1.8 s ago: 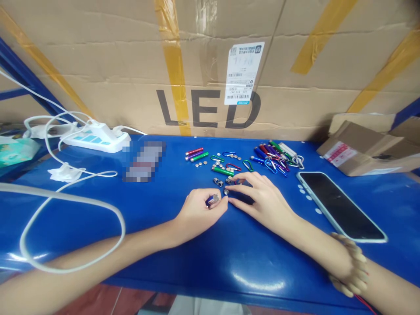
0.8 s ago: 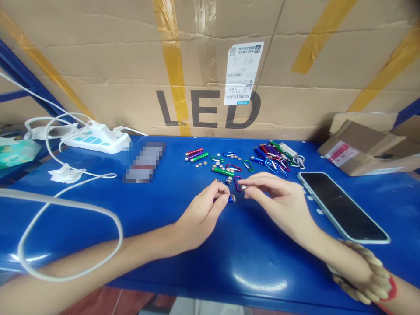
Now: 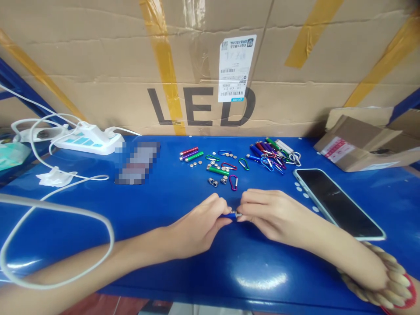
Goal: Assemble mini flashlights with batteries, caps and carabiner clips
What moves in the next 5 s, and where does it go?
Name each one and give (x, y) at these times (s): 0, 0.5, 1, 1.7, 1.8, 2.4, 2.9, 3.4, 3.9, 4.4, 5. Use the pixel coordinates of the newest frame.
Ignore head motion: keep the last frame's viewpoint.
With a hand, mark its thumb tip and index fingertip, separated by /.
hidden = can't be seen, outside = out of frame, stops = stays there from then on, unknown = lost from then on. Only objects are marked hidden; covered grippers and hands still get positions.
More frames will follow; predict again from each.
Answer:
blue flashlight body: (229, 215) (227, 210) (227, 213) (213, 195) (211, 193) (200, 180) (199, 184) (208, 191) (211, 199) (210, 201) (219, 224)
silver flashlight end cap: (238, 214) (235, 208) (232, 213) (218, 192) (216, 189) (206, 174) hidden hidden hidden (216, 197) (225, 224)
left hand: (227, 215)/(225, 224) (227, 211)/(227, 215) (224, 214)/(222, 225) (219, 220)/(225, 231) (220, 218)/(225, 231) (207, 180)/(205, 176) (209, 187)/(208, 183) (219, 200)/(216, 196) (224, 208)/(216, 206) (222, 208)/(214, 209) (214, 227)/(210, 233)
right hand: (241, 212)/(245, 224) (233, 207)/(247, 230) (237, 211)/(243, 224) (231, 219)/(242, 242) (232, 219)/(244, 243) (228, 159)/(231, 161) (216, 162)/(213, 165) (217, 169)/(210, 166) (219, 182)/(215, 181) (216, 196)/(215, 198) (235, 219)/(235, 234)

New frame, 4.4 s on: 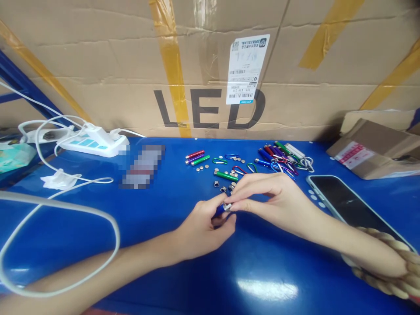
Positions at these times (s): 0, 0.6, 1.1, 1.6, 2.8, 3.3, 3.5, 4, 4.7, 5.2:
blue flashlight body: (220, 210) (229, 235) (233, 252) (225, 222) (203, 189) (210, 195) (203, 188) (208, 192) stops
silver flashlight end cap: (227, 207) (236, 236) (237, 252) (232, 220) (202, 180) (211, 187) (201, 179) (206, 181) stops
blue carabiner clip: (232, 157) (232, 157) (232, 157) (232, 157) (223, 191) (225, 202) (228, 190) (228, 193) (226, 203) (227, 200)
left hand: (233, 218)/(225, 219) (223, 238)/(220, 245) (230, 239)/(226, 253) (226, 225)/(214, 232) (221, 185)/(209, 195) (222, 193)/(214, 202) (220, 187)/(211, 195) (226, 192)/(212, 197) (225, 191)/(211, 200) (223, 189)/(210, 200)
right hand: (229, 207)/(227, 208) (248, 231)/(248, 247) (235, 256)/(255, 285) (242, 189)/(252, 194) (223, 193)/(213, 180) (226, 204)/(223, 199) (231, 195)/(224, 191) (222, 199)/(217, 196) (229, 208)/(228, 203) (224, 205)/(231, 213)

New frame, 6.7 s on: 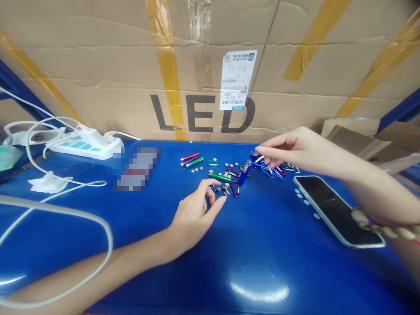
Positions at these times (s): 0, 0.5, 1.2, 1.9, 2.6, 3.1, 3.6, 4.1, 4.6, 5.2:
blue flashlight body: (243, 176) (267, 140) hidden hidden hidden hidden hidden hidden hidden hidden
silver flashlight end cap: (246, 167) (270, 134) hidden hidden hidden hidden hidden hidden hidden hidden
blue carabiner clip: (256, 158) (278, 133) hidden hidden hidden hidden hidden hidden hidden hidden
green flashlight body: (220, 178) (220, 178) (217, 179) (220, 178) (202, 173) (189, 183) (216, 217) (217, 216) (217, 210) (218, 209)
silver button battery: hidden hidden hidden hidden hidden hidden hidden (231, 179) (222, 207) hidden
left hand: (222, 197)/(219, 187) (215, 201)/(218, 193) (216, 194)/(223, 185) (212, 189)/(222, 181) (206, 177)/(206, 173) (201, 182)/(198, 185) (221, 218)/(218, 224) (221, 217)/(217, 223) (223, 217)/(217, 216) (222, 219)/(221, 215)
right hand: (256, 152)/(258, 160) (283, 134)/(279, 139) (228, 190)/(224, 181) (232, 197)/(225, 195) (234, 193)/(229, 190) (235, 180)/(227, 175) (230, 184)/(225, 182) (233, 186)/(231, 184) (232, 208)/(225, 206) (227, 215)/(224, 211)

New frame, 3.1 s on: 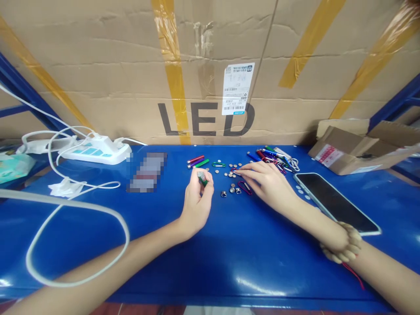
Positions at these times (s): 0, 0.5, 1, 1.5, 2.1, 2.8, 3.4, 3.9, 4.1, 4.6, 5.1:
green flashlight body: (203, 180) (230, 208) (230, 208) (228, 204) (229, 204) (220, 193) (225, 198) (222, 197) (223, 199) (222, 197) (222, 201)
silver button battery: hidden hidden (237, 178) (233, 201) hidden hidden hidden hidden hidden hidden hidden
silver button battery: hidden hidden hidden hidden hidden hidden (238, 185) (227, 193) hidden hidden hidden
left hand: (211, 180)/(209, 183) (232, 212)/(230, 216) (231, 211)/(229, 216) (233, 212)/(227, 211) (232, 214)/(231, 210) (226, 200)/(221, 200) (227, 204)/(223, 205) (228, 203)/(223, 205) (227, 205)/(223, 205) (226, 203)/(221, 205) (229, 202)/(223, 210)
right hand: (241, 179)/(233, 175) (236, 182)/(231, 181) (239, 185)/(237, 183) (242, 202)/(235, 200) (237, 209)/(235, 205) (239, 184)/(233, 178) (238, 186)/(239, 186) (236, 201)/(229, 197) (235, 203)/(231, 197) (237, 184)/(230, 177) (238, 183)/(237, 184)

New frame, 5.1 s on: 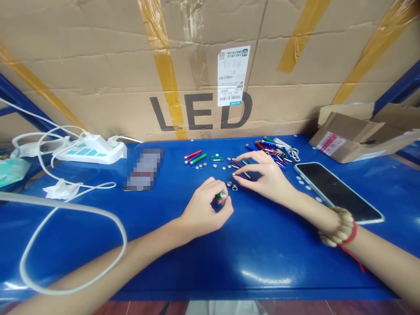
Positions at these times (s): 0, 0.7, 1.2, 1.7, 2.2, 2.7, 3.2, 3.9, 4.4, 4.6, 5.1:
green flashlight body: (219, 196) (203, 181) (200, 175) (196, 172) (190, 165) (181, 158) (167, 166) (170, 169) (181, 191) (182, 193) (178, 184)
silver button battery: (233, 174) (206, 222) (206, 222) hidden hidden hidden hidden hidden hidden hidden hidden
silver button battery: hidden hidden hidden hidden hidden hidden hidden (202, 167) (192, 170) (182, 189) hidden
left hand: (226, 197)/(220, 205) (214, 182)/(210, 184) (207, 174)/(207, 176) (204, 173)/(201, 175) (197, 161)/(193, 165) (191, 153)/(185, 162) (177, 164)/(170, 170) (176, 171)/(175, 172) (200, 192)/(183, 195) (203, 199)/(189, 198) (197, 188)/(181, 185)
right hand: (236, 177)/(235, 178) (231, 193)/(228, 189) (211, 247)/(201, 227) outside/(173, 312) (214, 226)/(209, 227) (219, 172)/(219, 168) (214, 175)/(211, 173) (205, 167)/(204, 167) (195, 173)/(190, 165) (189, 186)/(178, 184) (219, 161)/(214, 158)

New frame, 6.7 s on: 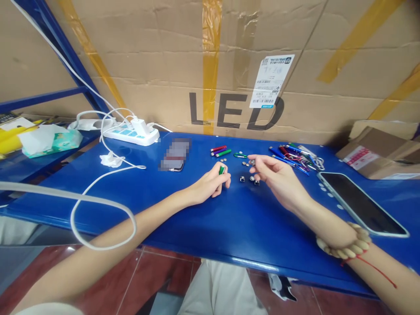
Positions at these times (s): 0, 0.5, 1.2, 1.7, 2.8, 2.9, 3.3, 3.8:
green flashlight body: (222, 170) (228, 176) (232, 184) (236, 194) (222, 170) (222, 169) (218, 169) (226, 177)
silver flashlight end cap: (252, 163) (239, 177) (241, 185) hidden (229, 164) (228, 162) (219, 162) (227, 166)
green carabiner clip: hidden (270, 163) (270, 163) (270, 163) (270, 163) (270, 163) (270, 165) (243, 181)
left hand: (231, 173)/(226, 175) (235, 178)/(234, 185) (237, 187)/(241, 188) (236, 195)/(236, 198) (232, 169)/(231, 172) (230, 168)/(230, 172) (229, 174)/(225, 172) (246, 173)/(231, 177)
right hand: (252, 159)/(245, 159) (241, 177)/(235, 174) (241, 187)/(242, 194) (239, 195)/(245, 206) (277, 157)/(272, 156) (276, 159)/(270, 157) (271, 166)/(271, 168) (242, 189)/(243, 184)

